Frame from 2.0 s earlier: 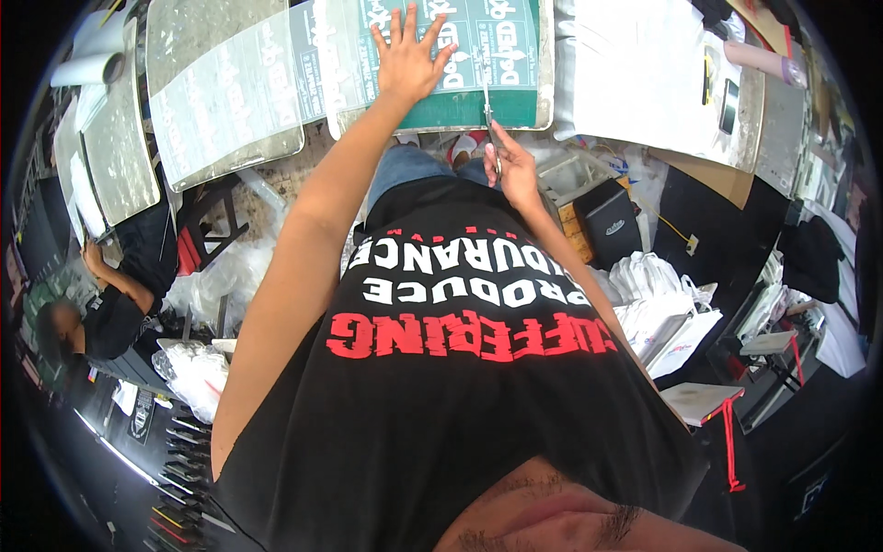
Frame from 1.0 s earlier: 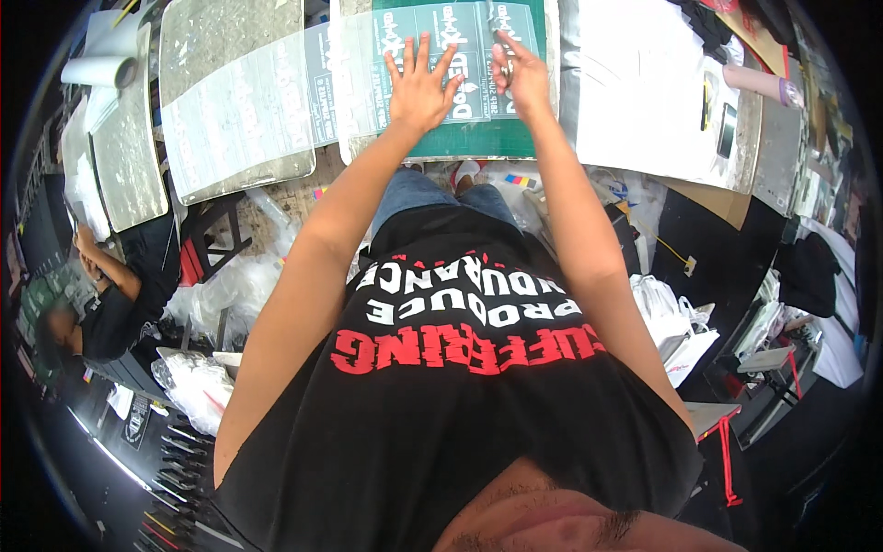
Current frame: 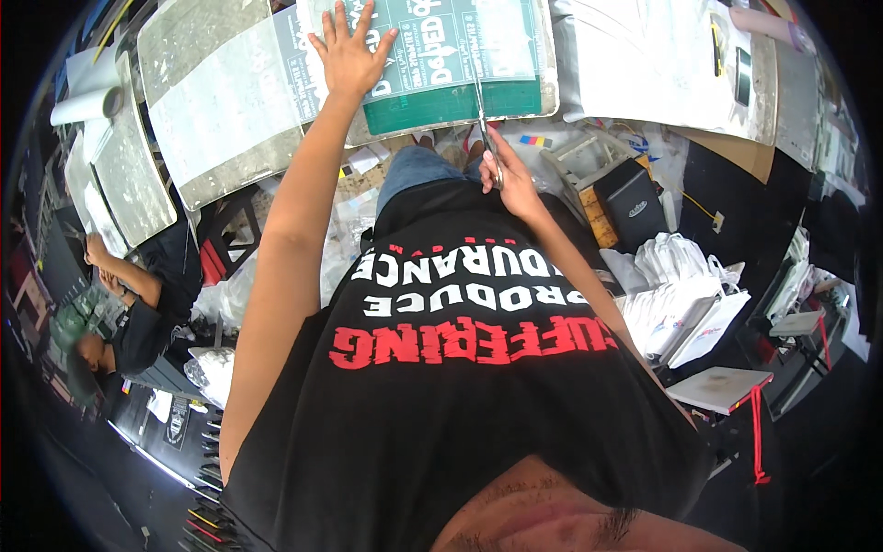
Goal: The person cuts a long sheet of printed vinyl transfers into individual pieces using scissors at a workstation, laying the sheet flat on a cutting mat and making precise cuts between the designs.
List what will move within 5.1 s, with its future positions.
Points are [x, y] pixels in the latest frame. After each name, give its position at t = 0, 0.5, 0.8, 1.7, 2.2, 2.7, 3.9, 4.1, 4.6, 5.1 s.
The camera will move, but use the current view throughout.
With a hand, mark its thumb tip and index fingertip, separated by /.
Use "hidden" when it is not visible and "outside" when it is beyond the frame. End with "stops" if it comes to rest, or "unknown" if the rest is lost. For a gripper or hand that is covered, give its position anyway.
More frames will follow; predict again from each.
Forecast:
metal scissors: [484, 127] [485, 127] [486, 127] [483, 108] [481, 98] outside [459, 125] [457, 111] [455, 97] outside
long printed transfer sheet: [324, 58] [323, 61] [322, 62] [318, 60] [315, 58] [304, 62] [294, 77] [295, 73] [295, 73] [288, 67]
right hand: [485, 155]/[485, 131] [482, 155]/[487, 130] [483, 156]/[488, 130] [479, 131]/[484, 108] [477, 121]/[482, 99] [485, 10]/outside [457, 151]/[461, 124] [454, 140]/[459, 112] [452, 121]/[457, 96] [426, 12]/outside

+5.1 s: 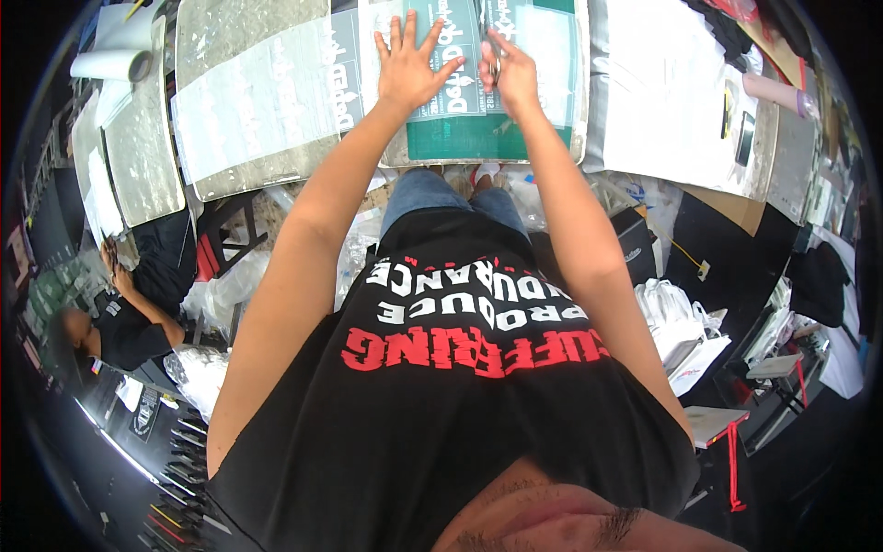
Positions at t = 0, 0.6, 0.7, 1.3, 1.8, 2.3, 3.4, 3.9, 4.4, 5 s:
metal scissors: [487, 34] [497, 196] [490, 183] [483, 170] [478, 156] [485, 141] [513, 196] [490, 173] [490, 171] [489, 163]
long printed transfer sheet: [334, 76] [352, 85] [353, 84] [352, 88] [351, 86] [354, 85] [377, 87] stops
right hand: [481, 50]/[488, 35] [507, 232]/[504, 207] [497, 217]/[493, 193] [480, 197]/[482, 171] [477, 179]/[480, 154] [478, 158]/[482, 136] [521, 243]/[520, 218] [488, 199]/[489, 178] [486, 199]/[489, 176] [483, 190]/[489, 166]

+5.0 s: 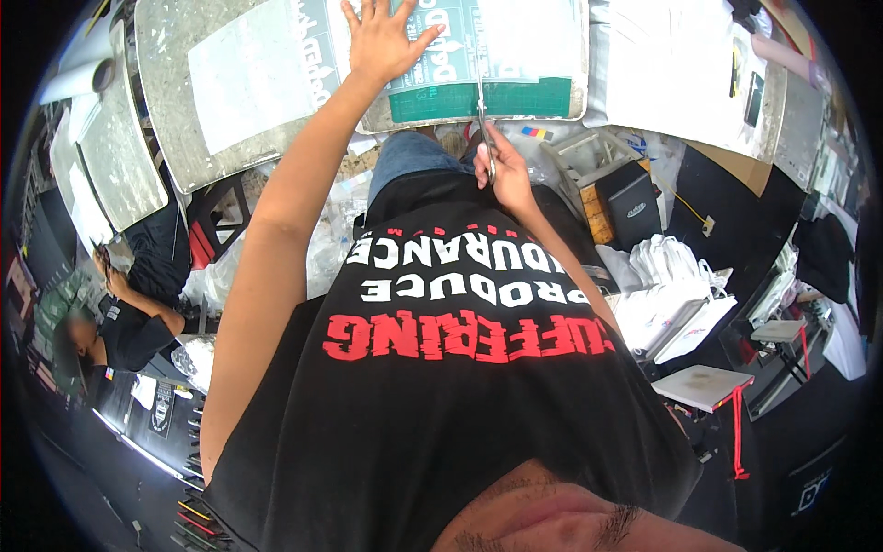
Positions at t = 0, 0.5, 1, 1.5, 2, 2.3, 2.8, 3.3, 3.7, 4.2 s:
metal scissors: [483, 120] [486, 108] [481, 89] [485, 69] outside [521, 99] [480, 120] [476, 118] [476, 107] [478, 102]
long printed transfer sheet: [350, 47] [349, 44] [345, 45] [344, 44] [329, 41] [345, 40] [356, 43] hidden hidden hidden
left hand: [439, 28]/outside [438, 28]/outside [446, 29]/outside [448, 28]/outside [451, 33]/outside [476, 4]/outside [437, 16]/outside unknown
right hand: [477, 149]/[483, 122] [481, 134]/[486, 112] [475, 102]/[482, 82] [482, 96]/[487, 77] outside [526, 130]/[523, 98] [484, 147]/[481, 122] [476, 150]/[478, 121] [474, 138]/[477, 110] [476, 131]/[480, 104]

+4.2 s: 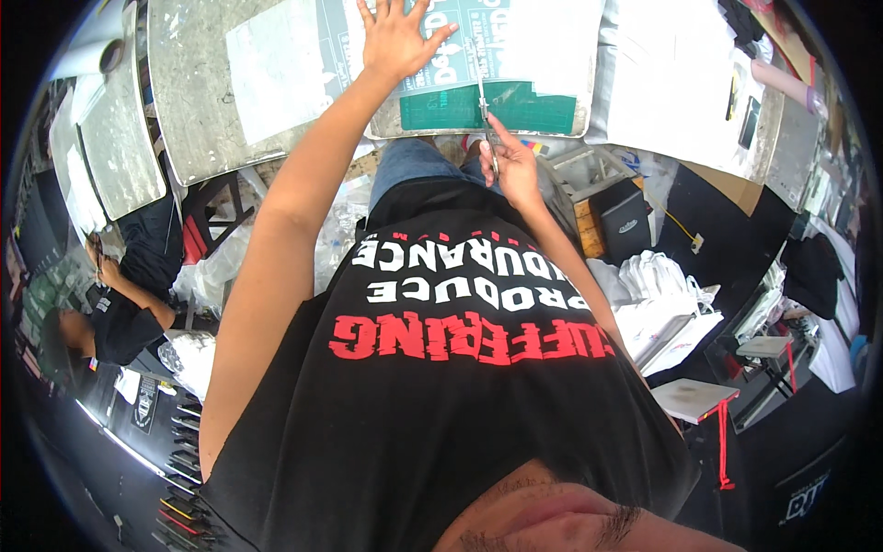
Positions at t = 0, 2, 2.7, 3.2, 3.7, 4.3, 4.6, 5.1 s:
metal scissors: [486, 115] [468, 129] [469, 121] [471, 116] [472, 97] outside [521, 95] [465, 129]
long printed transfer sheet: hidden hidden [386, 44] [385, 41] [384, 39] [369, 28] [401, 24] [403, 39]
right hand: [482, 143]/[486, 117] [466, 163]/[468, 138] [462, 147]/[470, 122] [463, 144]/[471, 118] [462, 121]/[473, 98] outside [523, 130]/[526, 101] [464, 163]/[465, 139]

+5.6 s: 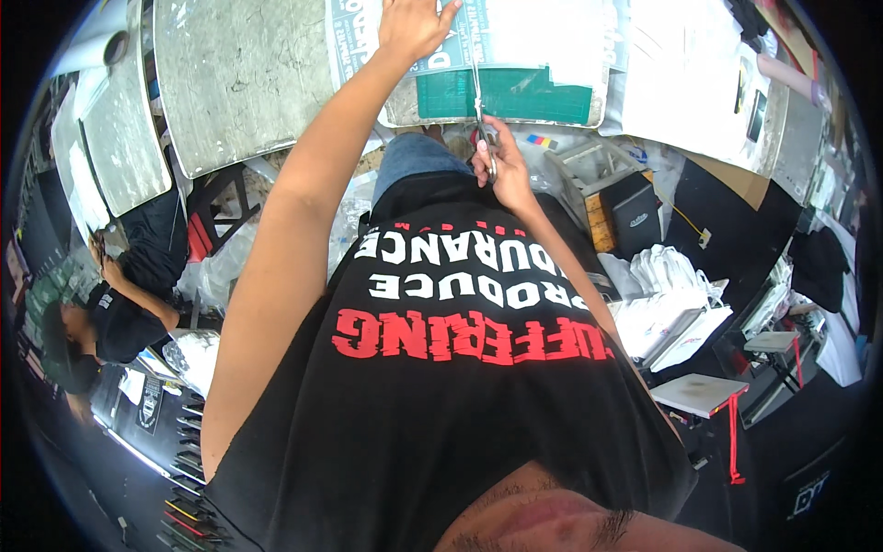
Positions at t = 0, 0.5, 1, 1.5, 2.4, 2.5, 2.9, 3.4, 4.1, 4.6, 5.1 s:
metal scissors: [479, 113] [481, 101] [481, 89] [473, 41] [493, 136] [487, 124] [491, 103] [488, 105] [487, 84] [484, 59] [638, 4]
long printed transfer sheet: [417, 36] [416, 29] [416, 28] [395, 23] [453, 22] [451, 24] [455, 25] [454, 27] [447, 18] [447, 10] [446, 3]
stack of cut transfer pieces: [549, 37] [549, 37] [549, 37] [549, 37] [549, 37] [549, 37] [549, 37] [549, 37] [549, 37] [549, 37] [552, 7]
right hand: [476, 143]/[481, 120] [476, 134]/[481, 111] [475, 118]/[483, 96] [468, 50]/[475, 36] [501, 170]/[496, 143] [491, 154]/[488, 128] [492, 130]/[493, 103] [484, 135]/[489, 107] [479, 106]/[488, 81] [480, 75]/[485, 57] [606, 14]/[629, 16]

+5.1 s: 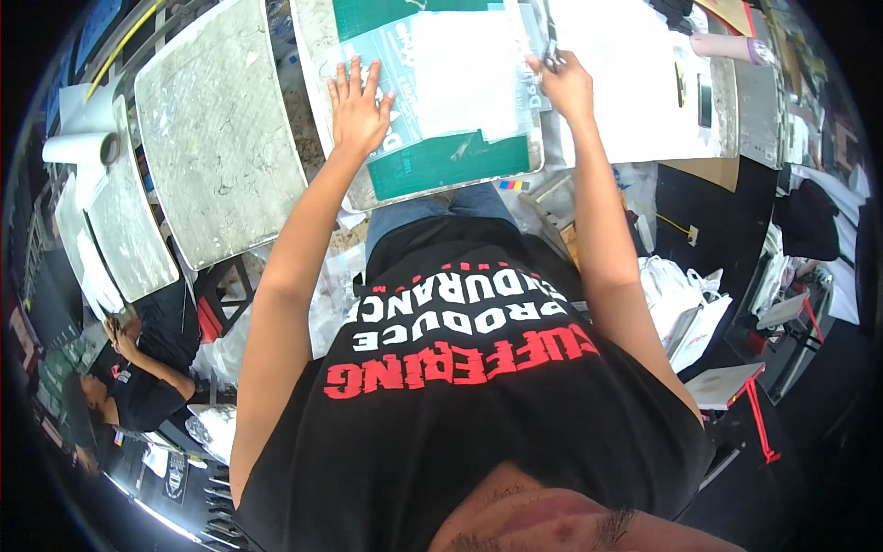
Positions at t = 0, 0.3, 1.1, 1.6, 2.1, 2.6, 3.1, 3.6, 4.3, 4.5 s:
metal scissors: [549, 39] [539, 31] [498, 30] [525, 40] [646, 45] [634, 45] [492, 153] [485, 176] [470, 210] [472, 209]
stack of cut transfer pieces: [462, 76] [449, 75] [448, 78] [486, 68] [600, 77] hidden hidden hidden hidden hidden
transfer sheet with blue and orange logos: hidden hidden hidden hidden hidden [442, 412] [442, 412] [442, 412] [393, 432] [388, 443]
left hand: [394, 91]/[381, 59] [421, 79]/[398, 46] [459, 80]/[425, 55] [520, 70]/[484, 51] [386, 147]/[390, 134] [389, 359]/[383, 350] [515, 270]/[495, 252] [439, 407]/[435, 404] [423, 427]/[419, 431] [423, 445]/[420, 445]
right hand: [520, 60]/[546, 52] [518, 52]/[547, 55] [495, 70]/[519, 55] [514, 67]/[523, 55] [671, 54]/[681, 44] [622, 82]/[627, 62] [525, 177]/[508, 144] [509, 181]/[494, 175] [501, 216]/[491, 203] [508, 211]/[499, 203]

